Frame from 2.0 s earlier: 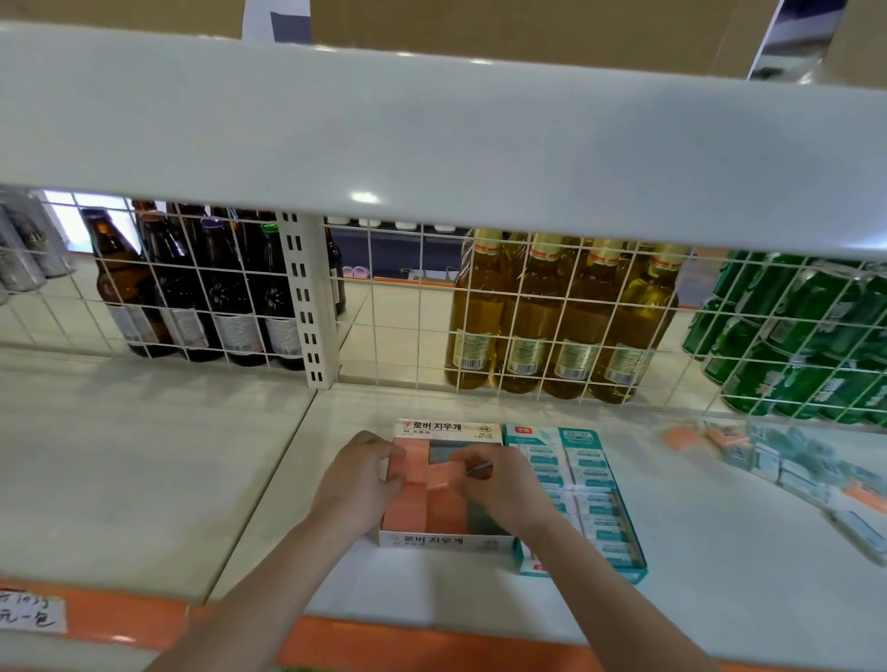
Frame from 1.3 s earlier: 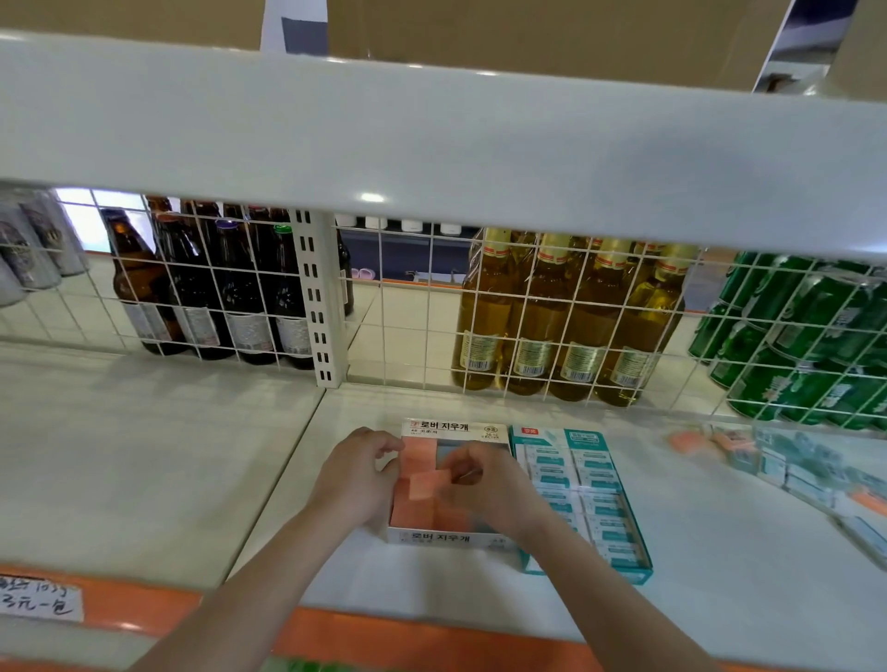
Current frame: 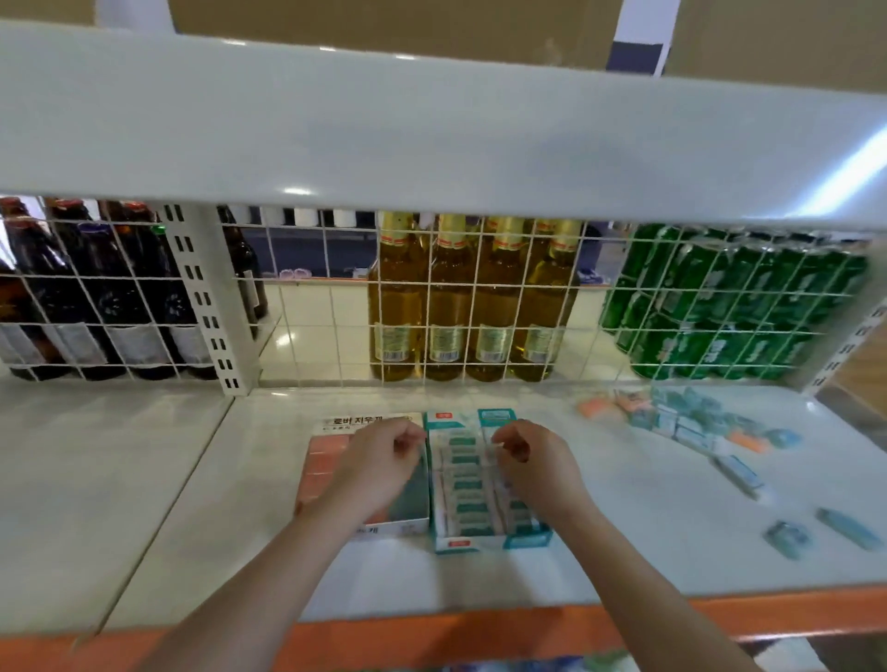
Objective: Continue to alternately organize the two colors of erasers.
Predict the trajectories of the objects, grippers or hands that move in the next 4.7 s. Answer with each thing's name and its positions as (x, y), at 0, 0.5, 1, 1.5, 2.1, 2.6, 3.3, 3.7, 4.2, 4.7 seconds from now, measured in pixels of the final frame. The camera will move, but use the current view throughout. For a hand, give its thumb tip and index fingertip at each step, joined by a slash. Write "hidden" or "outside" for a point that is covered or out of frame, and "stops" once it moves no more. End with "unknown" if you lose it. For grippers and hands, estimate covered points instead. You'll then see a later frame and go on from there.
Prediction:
white eraser in teal sleeve: (741, 475) (741, 475) (741, 475) (746, 476) (747, 467) (730, 477) (689, 483) (673, 480) (666, 474) (660, 474)
white eraser in teal sleeve: (694, 438) (694, 438) (694, 438) (704, 439) (698, 465) (652, 469) (624, 479) (627, 464) (613, 459) (604, 458)
left hand: (422, 434)/(431, 427) (583, 443)/(589, 438) (661, 440)/(657, 427) (703, 446)/(697, 417) (694, 458)/(688, 453) (645, 470)/(646, 452) (620, 448)/(609, 470) (610, 450)/(621, 452) (596, 456)/(611, 442) (590, 459)/(602, 438)
right hand: (498, 441)/(490, 434) (667, 477)/(651, 464) (756, 483)/(757, 464) (790, 485)/(767, 476) (776, 481)/(771, 464) (759, 478)/(753, 470) (719, 475)/(717, 485) (710, 480)/(700, 470) (714, 477)/(693, 465) (704, 487)/(687, 468)

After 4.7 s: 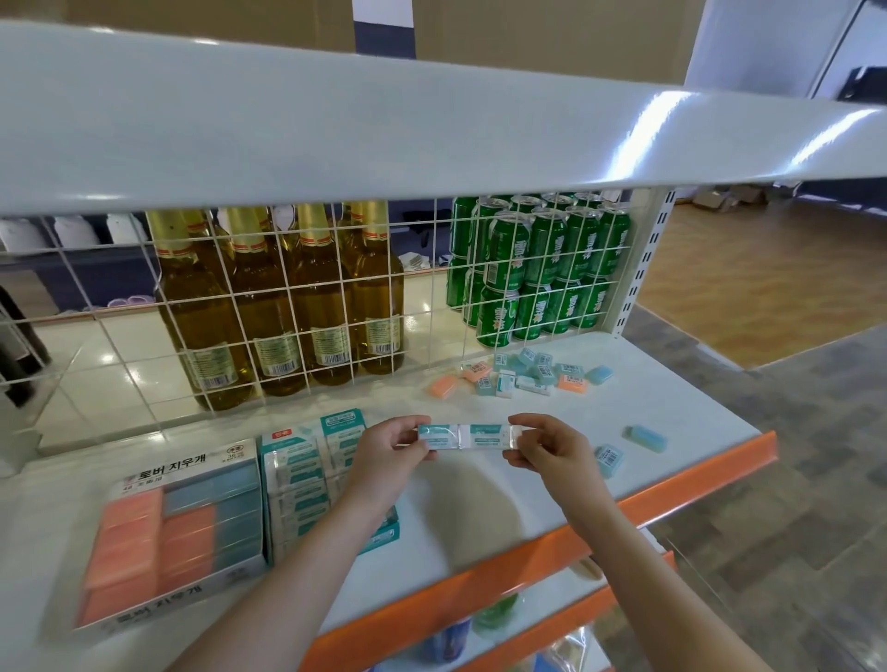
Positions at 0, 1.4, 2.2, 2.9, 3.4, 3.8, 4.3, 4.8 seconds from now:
white eraser in teal sleeve: (491, 436) (389, 460) (411, 468) (404, 456) (399, 459) (424, 466) (427, 470) (440, 440)
white eraser in teal sleeve: (438, 436) (306, 490) (317, 486) (331, 489) (331, 490) (327, 500) (339, 509) (335, 475)
left hand: (424, 441)/(433, 417) (303, 453)/(314, 445) (310, 466)/(324, 442) (335, 465)/(345, 446) (336, 466)/(341, 453) (327, 488)/(344, 457) (335, 497)/(339, 462) (326, 460)/(332, 444)
right hand: (524, 438)/(507, 425) (406, 439)/(393, 431) (418, 436)/(403, 426) (433, 436)/(411, 426) (428, 443)/(408, 440) (434, 453)/(422, 439) (435, 473)/(428, 463) (437, 447)/(432, 427)

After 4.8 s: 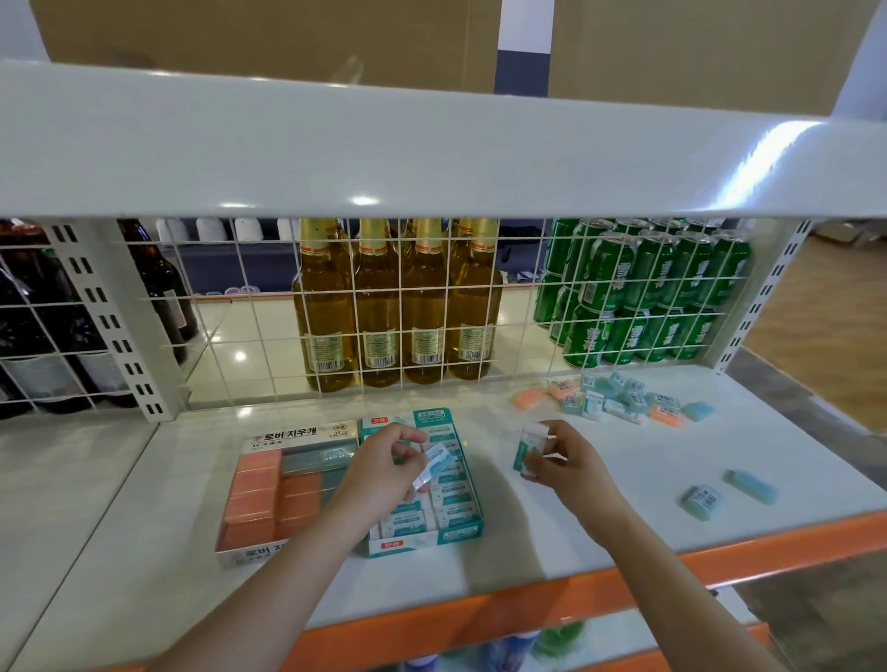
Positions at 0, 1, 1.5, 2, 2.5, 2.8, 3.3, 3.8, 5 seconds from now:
white eraser in teal sleeve: (529, 449) (500, 456) (494, 449) (473, 458) (451, 466) (444, 469) (447, 469) hidden hidden
white eraser in teal sleeve: (431, 464) (439, 457) (431, 454) (391, 466) (398, 478) (399, 477) (405, 477) hidden hidden
left hand: (423, 449)/(429, 435) (428, 454)/(436, 436) (419, 453)/(427, 435) (382, 472)/(386, 447) (394, 476)/(397, 446) (395, 473)/(399, 446) (409, 460)/(411, 431) (504, 431)/(507, 414) (605, 418)/(594, 415)
right hand: (526, 455)/(524, 434) (513, 473)/(506, 442) (509, 464)/(501, 438) (489, 462)/(484, 441) (463, 462)/(453, 436) (452, 459)/(444, 442) (483, 451)/(475, 437) (580, 430)/(573, 410) (653, 434)/(639, 413)

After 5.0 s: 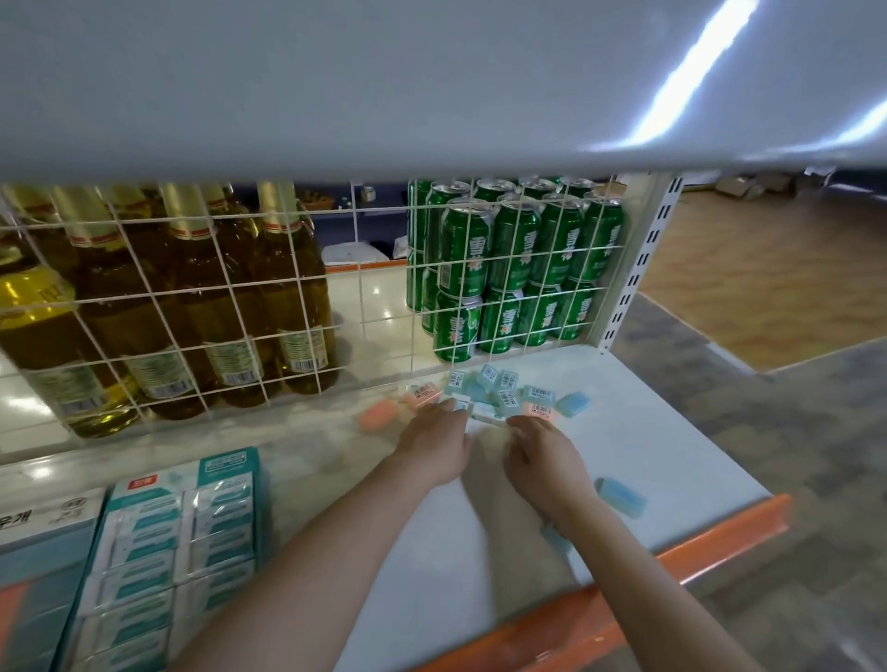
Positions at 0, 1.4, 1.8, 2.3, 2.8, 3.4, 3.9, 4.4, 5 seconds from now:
white eraser in teal sleeve: (488, 414) (490, 449) (470, 466) (408, 480) (368, 526) (375, 518) (390, 518) (387, 511) (407, 535)
white eraser in teal sleeve: (456, 405) (418, 467) (393, 482) (329, 513) (316, 513) (319, 514) (331, 515) (327, 507) (321, 522)
left hand: (467, 429)/(459, 423) (431, 482)/(415, 481) (388, 492)/(385, 461) (320, 504)/(337, 468) (306, 492)/(315, 476) (328, 517)/(335, 490) (321, 496)/(325, 498) (314, 516)/(314, 482) (315, 497)/(322, 484)
right hand: (517, 445)/(506, 418) (510, 464)/(512, 451) (495, 472)/(491, 446) (439, 488)/(432, 458) (411, 518)/(394, 507) (409, 507)/(402, 505) (434, 498)/(419, 490) (434, 501)/(417, 492) (437, 506)/(422, 489)

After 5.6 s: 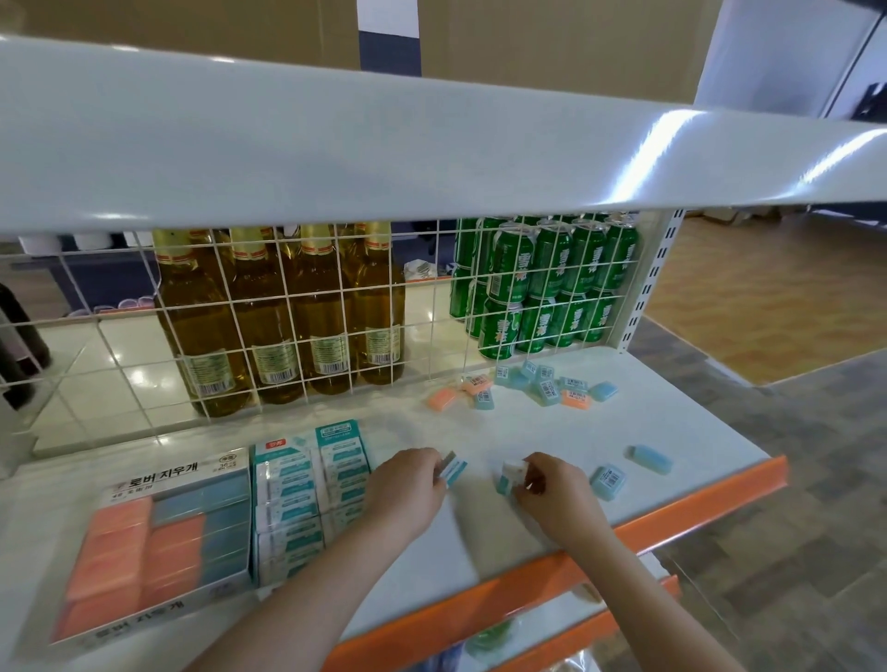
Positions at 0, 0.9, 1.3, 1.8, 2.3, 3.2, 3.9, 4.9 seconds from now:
white eraser in teal sleeve: (511, 478) (491, 463) (488, 456) (483, 456) (437, 461) (290, 522) (292, 528) hidden
white eraser in teal sleeve: (450, 470) (428, 443) (430, 447) (420, 449) (356, 444) (258, 476) (295, 494) (320, 517)
left hand: (443, 464)/(439, 465) (421, 448)/(427, 432) (413, 451)/(421, 429) (401, 450)/(409, 429) (341, 450)/(344, 429) (233, 480)/(242, 458) (277, 490)/(282, 470) (345, 507)/(343, 477)
right hand: (522, 488)/(524, 489) (517, 462)/(513, 441) (514, 456)/(500, 424) (506, 456)/(498, 439) (459, 458)/(451, 441) (310, 514)/(304, 497) (367, 468)/(355, 461) (395, 490)/(379, 486)

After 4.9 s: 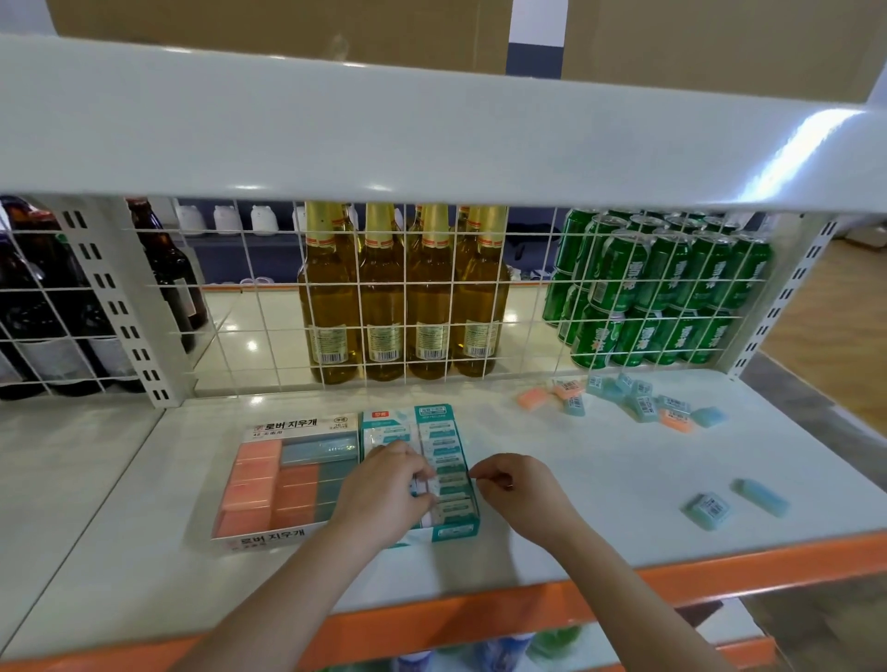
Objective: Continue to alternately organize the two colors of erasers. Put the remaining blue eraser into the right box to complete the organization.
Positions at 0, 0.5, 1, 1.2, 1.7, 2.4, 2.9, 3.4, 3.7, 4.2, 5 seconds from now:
pink eraser: (532, 396) (532, 396) (532, 396) (538, 396) (542, 401) (537, 421) (533, 419) (509, 432) (496, 445) (490, 449) (451, 445)
pink eraser: (568, 389) (568, 389) (568, 389) (568, 389) (572, 399) (575, 397) (582, 415) (574, 436) (557, 449) (538, 453) (515, 444)
left hand: (441, 481)/(439, 453) (480, 433)/(474, 389) (533, 416)/(532, 397) (535, 412)/(533, 391) (543, 404)/(536, 399) (539, 417)/(533, 413) (528, 415)/(532, 405) (502, 430)/(515, 411) (493, 452)/(496, 426) (478, 437)/(483, 441) (441, 443)/(450, 421)
right hand: (485, 475)/(470, 468) (552, 453)/(534, 443) (591, 411)/(584, 386) (584, 401)/(580, 376) (571, 401)/(571, 390) (577, 394)/(585, 401) (605, 414)/(595, 408) (595, 444)/(585, 427) (582, 455)/(568, 438) (561, 458)/(549, 442) (535, 450)/(527, 433)

